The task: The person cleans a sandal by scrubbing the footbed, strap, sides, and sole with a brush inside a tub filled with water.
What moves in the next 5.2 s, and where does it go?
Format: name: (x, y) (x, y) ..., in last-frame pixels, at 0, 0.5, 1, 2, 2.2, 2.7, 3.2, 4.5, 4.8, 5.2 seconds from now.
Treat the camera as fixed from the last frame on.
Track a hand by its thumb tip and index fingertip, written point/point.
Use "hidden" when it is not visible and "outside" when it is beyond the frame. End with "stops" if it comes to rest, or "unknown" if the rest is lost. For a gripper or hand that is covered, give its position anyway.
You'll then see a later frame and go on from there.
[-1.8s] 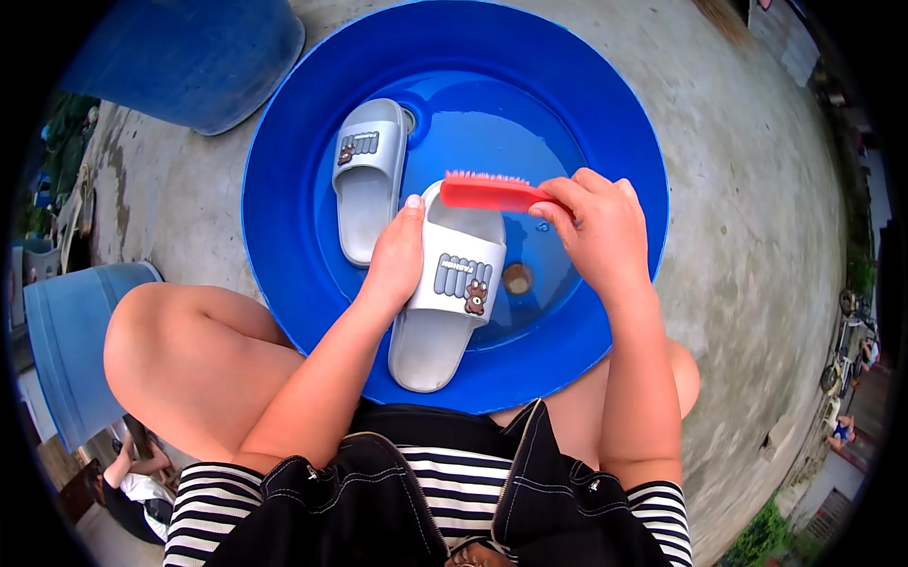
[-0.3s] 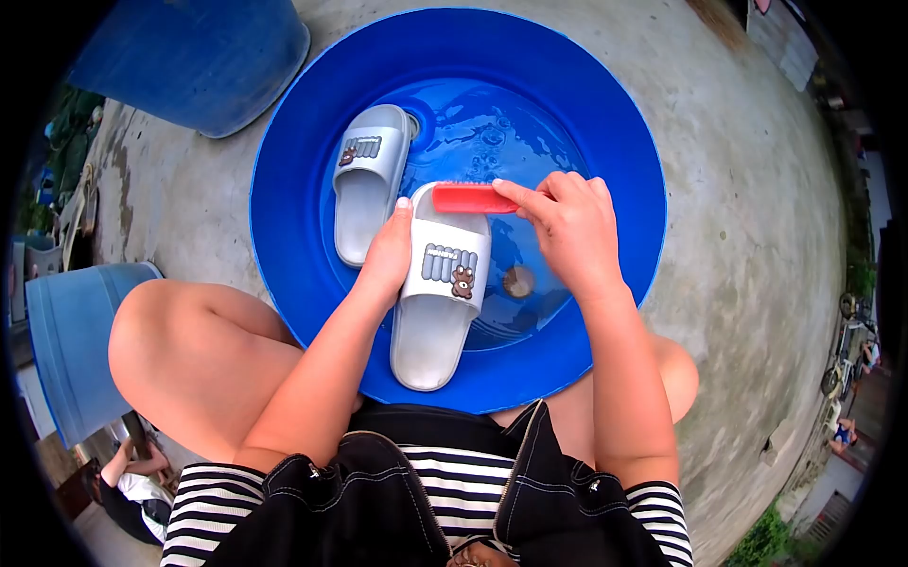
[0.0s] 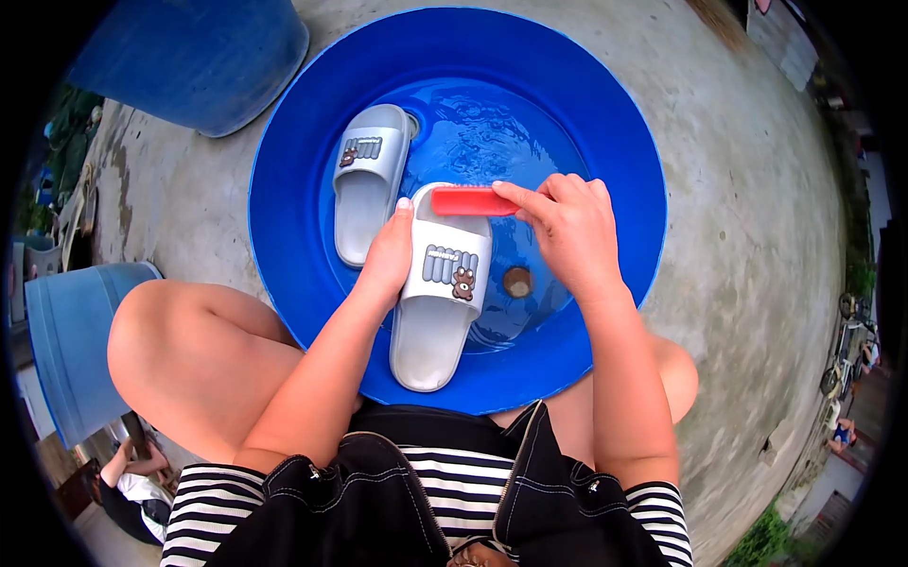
light gray slide sandal with bear decoration: (441, 286) (441, 290) (439, 293) (433, 250) (435, 249) (437, 251) (444, 249) (433, 242) (435, 246) (427, 233)
red scrub brush: (492, 201) (518, 212) (532, 201) (494, 278) (471, 262) (462, 253) (468, 248) (460, 254) (465, 252) (455, 244)
left hand: (401, 199)/(440, 212) (398, 203)/(434, 217) (397, 207)/(432, 217) (419, 242)/(398, 222) (421, 241)/(399, 221) (426, 244)/(399, 222) (432, 243)/(405, 214) (425, 239)/(394, 207) (427, 240)/(396, 210) (415, 228)/(385, 202)
right hand: (524, 210)/(504, 190) (550, 217)/(531, 201) (555, 220)/(540, 198) (520, 288)/(512, 264) (497, 285)/(493, 261) (483, 277)/(484, 262) (487, 281)/(488, 267) (483, 280)/(481, 262) (488, 276)/(485, 256) (474, 291)/(473, 239)

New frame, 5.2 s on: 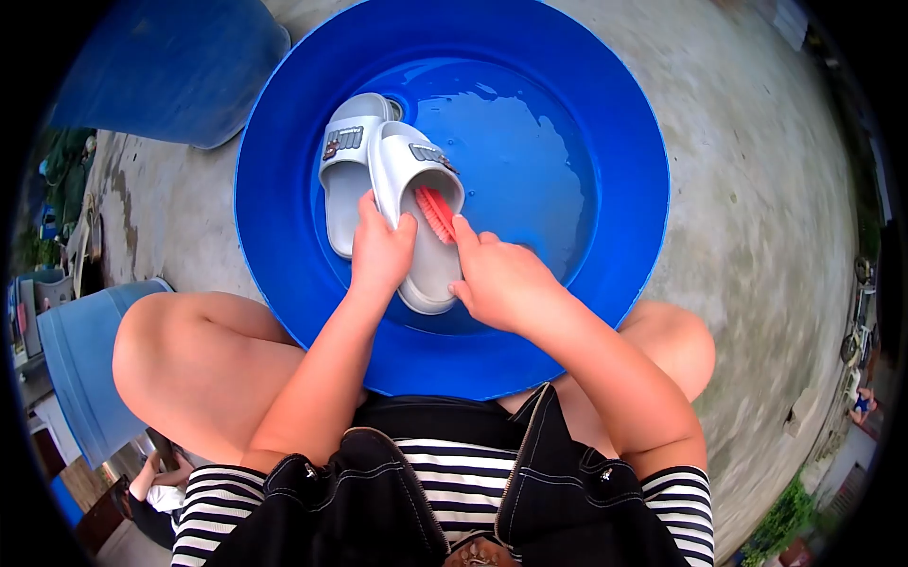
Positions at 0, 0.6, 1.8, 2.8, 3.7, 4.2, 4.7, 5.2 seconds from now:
light gray slide sandal with bear decoration: (420, 218) (421, 217) (432, 230) (432, 228) (445, 227) (453, 237) stops
red scrub brush: (447, 227) (449, 223) (455, 227) (457, 250) (461, 234) (471, 218) (465, 234) (470, 224)
left hand: (406, 215)/(375, 191) (406, 212)/(376, 191) (421, 225)/(392, 199) (421, 215)/(401, 203) (426, 233)/(431, 197) (436, 242)/(446, 207) (429, 237)/(442, 198) (431, 240)/(443, 196)
right hand: (471, 274)/(466, 220) (494, 276)/(474, 220) (468, 275)/(470, 228) (491, 303)/(482, 250) (494, 283)/(483, 238) (481, 264)/(486, 228) (482, 278)/(486, 237) (487, 260)/(488, 227)

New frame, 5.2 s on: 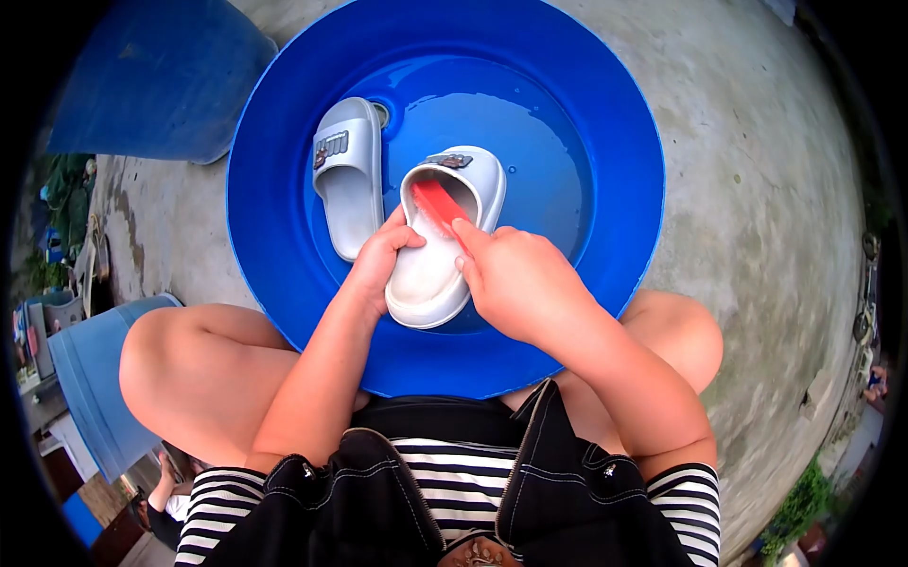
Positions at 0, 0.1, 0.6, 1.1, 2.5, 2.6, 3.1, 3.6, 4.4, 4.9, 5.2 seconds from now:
light gray slide sandal with bear decoration: (443, 237) (439, 233) (438, 240) (429, 237) stops
red scrub brush: (454, 221) (443, 238) (455, 229) (452, 240) (456, 228) (456, 242) (458, 235) (460, 221) (433, 225) (436, 215) (429, 231)
left hand: (419, 239)/(431, 195) (415, 236)/(423, 191) (425, 243)/(401, 192) (421, 243)/(392, 186) (422, 243)/(391, 188) stops
right hand: (472, 255)/(473, 223) (466, 270)/(464, 237) (470, 254)/(477, 234) (481, 280)/(477, 255) (479, 262)/(477, 245) (487, 275)/(484, 256) (485, 265)/(482, 243) (475, 252)/(479, 229) (435, 272)/(450, 252) (438, 253)/(449, 237) (432, 277)/(444, 261)

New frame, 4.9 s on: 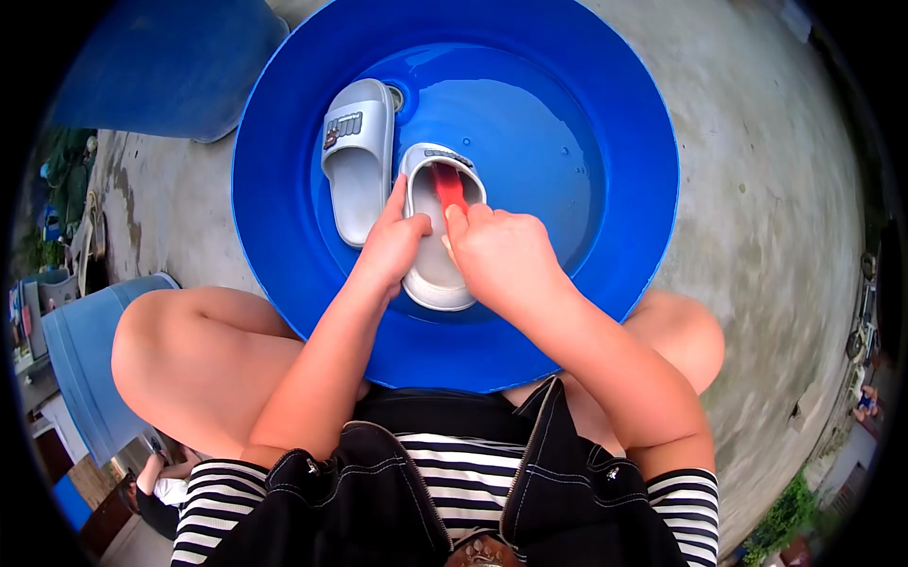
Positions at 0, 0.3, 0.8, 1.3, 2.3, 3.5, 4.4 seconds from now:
light gray slide sandal with bear decoration: (441, 227) (440, 224) (464, 259) (456, 217) (455, 226) (422, 206) (475, 194)
red scrub brush: (453, 203) (445, 218) (487, 243) (462, 227) (475, 198) (556, 169) (562, 120)
left hand: (426, 225)/(406, 182) (428, 222)/(406, 179) (461, 259)/(454, 206) (444, 227)/(417, 192) (438, 222)/(413, 192) (405, 231)/(382, 198) (437, 217)/(433, 180)
right hand: (452, 241)/(464, 225) (446, 265)/(459, 249) (487, 290)/(487, 275) (478, 279)/(470, 244) (486, 234)/(488, 226) (561, 208)/(569, 193) (525, 132)/(546, 130)

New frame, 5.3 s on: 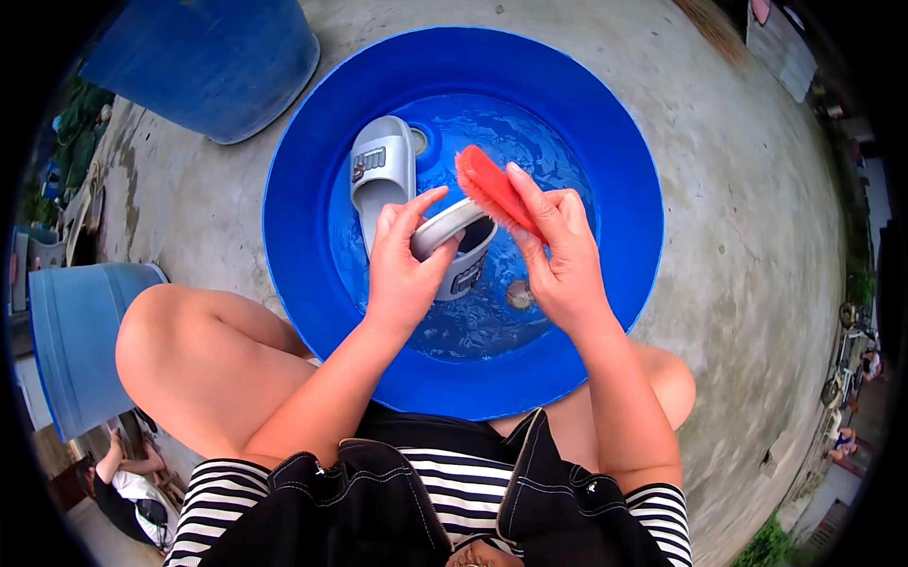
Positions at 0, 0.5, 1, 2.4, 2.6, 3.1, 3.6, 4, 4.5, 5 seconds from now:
light gray slide sandal with bear decoration: (457, 247) (476, 255) (465, 257) (466, 253) (463, 253) (463, 243) (434, 229) (454, 235) (457, 240) (464, 232)
red scrub brush: (509, 203) (515, 195) (485, 213) (493, 199) (483, 211) (556, 193) (466, 198) (498, 190) (494, 199) (502, 194)
left hand: (451, 234)/(438, 199) (470, 266)/(471, 218) (461, 255)/(457, 215) (461, 247)/(460, 208) (461, 247)/(460, 205) (455, 236)/(453, 199) (424, 217)/(413, 187) (445, 226)/(438, 193) (448, 232)/(436, 179) (453, 227)/(445, 195)
right hand: (514, 233)/(512, 169) (517, 222)/(519, 176) (491, 241)/(490, 190) (501, 226)/(504, 177) (489, 242)/(488, 190) (556, 203)/(570, 177) (478, 217)/(464, 179) (504, 205)/(509, 166) (502, 221)/(505, 181) (509, 213)/(515, 177)

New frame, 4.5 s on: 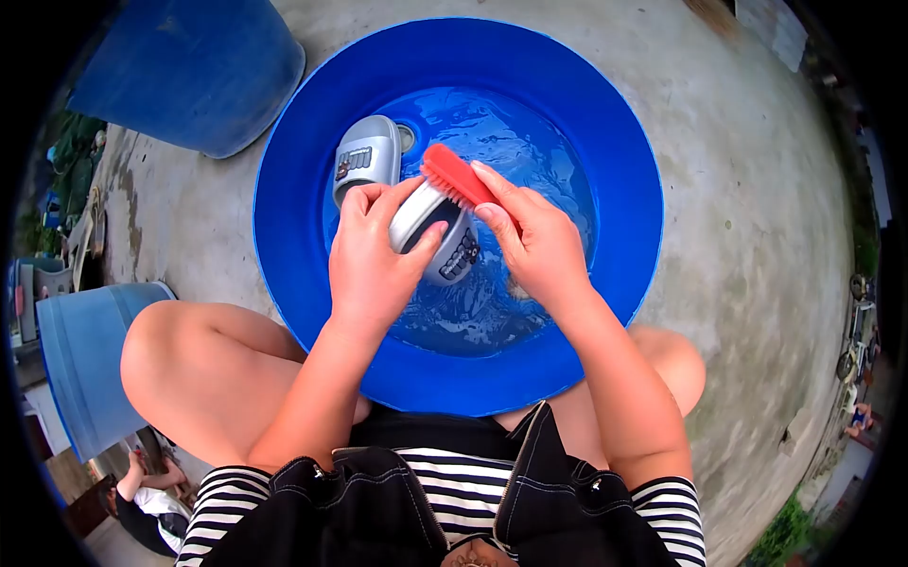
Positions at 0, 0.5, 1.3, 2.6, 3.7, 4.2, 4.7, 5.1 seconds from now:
light gray slide sandal with bear decoration: (438, 232) (446, 224) (444, 228) (477, 213) (404, 212) (413, 212) stops
red scrub brush: (472, 187) (481, 181) (469, 185) (537, 203) (476, 215) (434, 253) (473, 215) (471, 215)
left hand: (429, 224)/(412, 173) (434, 220)/(423, 187) (435, 224)/(424, 192) (425, 219)/(398, 182) (425, 228)/(419, 221) (427, 238)/(427, 227) stops
right hand: (482, 209)/(483, 167) (490, 200)/(495, 163) (473, 217)/(479, 163) (496, 217)/(509, 182) (488, 235)/(480, 206) (445, 279)/(427, 242) (481, 236)/(469, 204) (479, 237)/(468, 203)

